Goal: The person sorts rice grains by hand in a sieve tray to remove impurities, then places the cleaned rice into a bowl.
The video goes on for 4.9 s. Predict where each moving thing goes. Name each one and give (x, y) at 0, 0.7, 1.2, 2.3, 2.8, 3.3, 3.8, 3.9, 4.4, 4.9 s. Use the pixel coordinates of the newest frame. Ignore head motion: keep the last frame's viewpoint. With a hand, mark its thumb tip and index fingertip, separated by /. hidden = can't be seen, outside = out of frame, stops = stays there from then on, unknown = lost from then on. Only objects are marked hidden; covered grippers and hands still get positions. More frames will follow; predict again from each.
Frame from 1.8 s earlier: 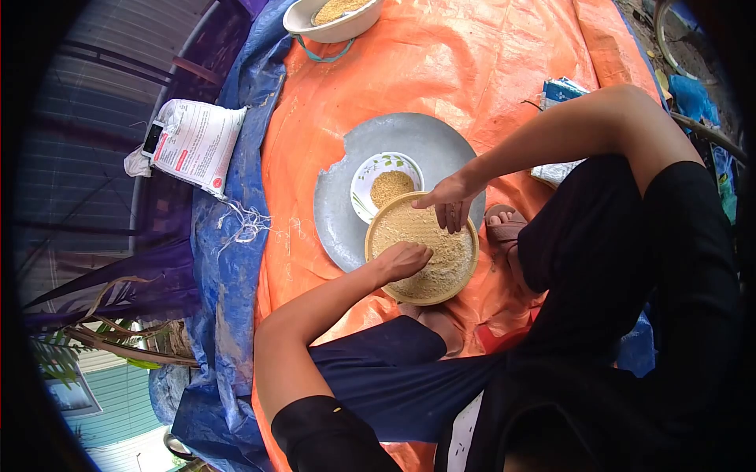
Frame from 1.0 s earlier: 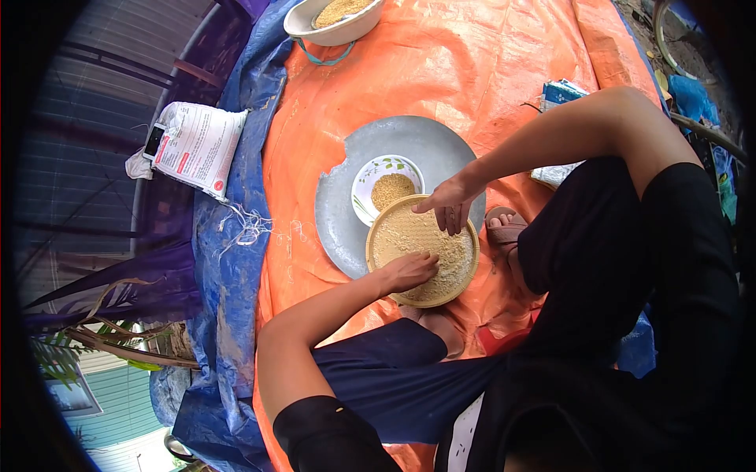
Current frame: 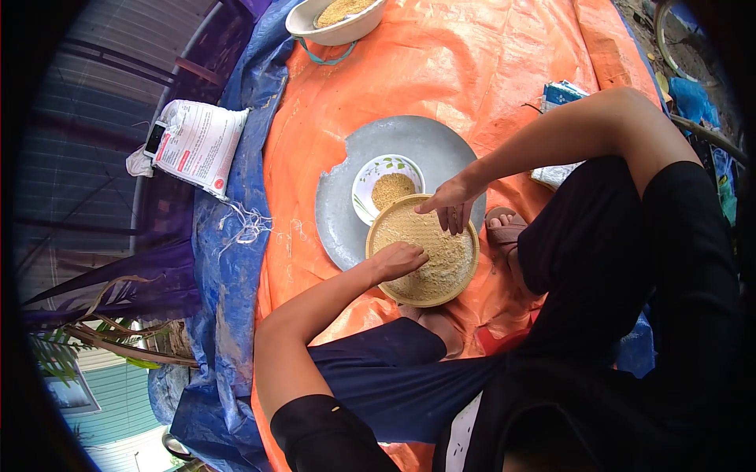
left hand: (418, 263)/(418, 259) (417, 262)/(421, 256) (416, 262)/(421, 256) (415, 257)/(420, 253) (416, 214)/(416, 201) (416, 185)/(411, 164) (395, 243)/(395, 239) (397, 248)/(396, 244) (403, 247)/(401, 244) (394, 241)/(395, 236)
right hand: (416, 211)/(451, 228) (415, 212)/(450, 229) (415, 212)/(450, 228) (415, 210)/(449, 227) (406, 185)/(432, 220) (408, 163)/(419, 219) (412, 191)/(436, 228) (413, 198)/(438, 232) stops

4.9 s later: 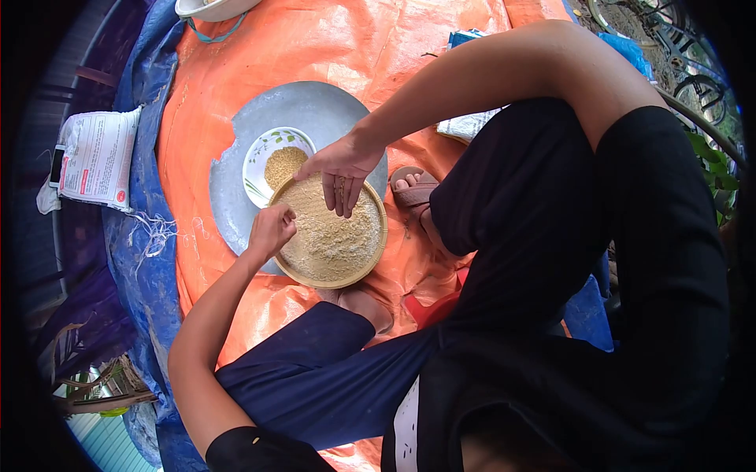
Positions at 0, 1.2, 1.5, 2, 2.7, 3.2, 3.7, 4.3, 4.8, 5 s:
left hand: (292, 224)/(291, 218) (299, 227)/(295, 225) (293, 225)/(292, 227) (293, 225)/(291, 219) (289, 214)/(294, 202) (291, 217)/(297, 207) stops

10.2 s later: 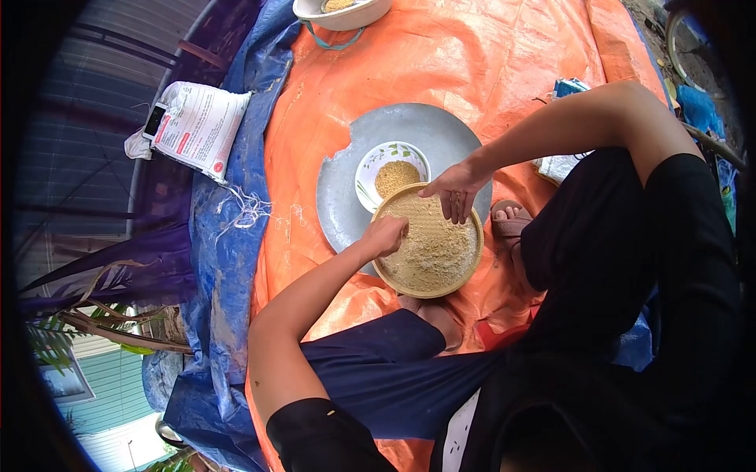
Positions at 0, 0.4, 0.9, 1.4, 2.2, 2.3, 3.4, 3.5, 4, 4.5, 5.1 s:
left hand: (397, 234)/(403, 232) (397, 234)/(403, 230) (397, 236)/(403, 231) (398, 239)/(402, 234) (397, 239)/(402, 236) (397, 239)/(402, 237) (432, 177)/(427, 170) (427, 179)/(423, 172) (414, 248)/(414, 226) (411, 252)/(412, 247) (420, 245)/(414, 214)
right hand: (420, 196)/(452, 218) (419, 196)/(451, 218) (420, 196)/(452, 218) (419, 196)/(451, 219) (420, 195)/(452, 217) (420, 195)/(452, 217) (419, 167)/(427, 203) (416, 172)/(428, 207) (418, 187)/(442, 217) (420, 192)/(447, 218) unknown

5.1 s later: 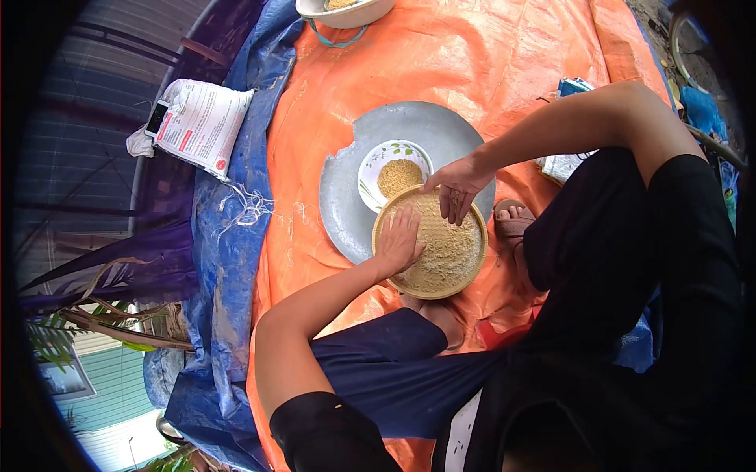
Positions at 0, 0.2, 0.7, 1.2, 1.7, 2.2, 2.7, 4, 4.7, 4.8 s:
left hand: (423, 244)/(417, 213) (425, 251)/(422, 220) (419, 250)/(427, 228) (417, 248)/(424, 232) (411, 241)/(417, 222) (410, 237)/(406, 211) (424, 258)/(427, 246) (410, 241)/(410, 239) stops

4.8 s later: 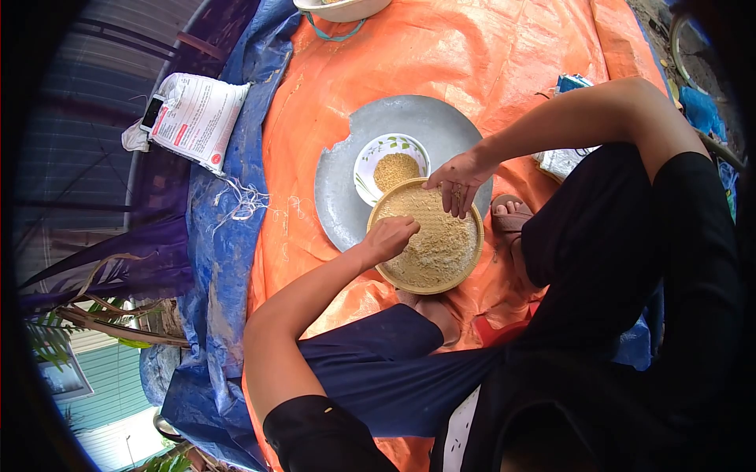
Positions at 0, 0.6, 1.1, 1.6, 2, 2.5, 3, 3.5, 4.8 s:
left hand: (407, 233)/(411, 231) (442, 185)/(444, 177) (408, 235)/(402, 210) (413, 246)/(418, 237) (412, 250)/(413, 246) (412, 250)/(420, 238) (411, 250)/(413, 245) (408, 242)/(409, 238) (409, 240)/(407, 235)
right hand: (424, 189)/(451, 212) (422, 179)/(436, 212) (426, 182)/(445, 211) (427, 187)/(451, 211) stops

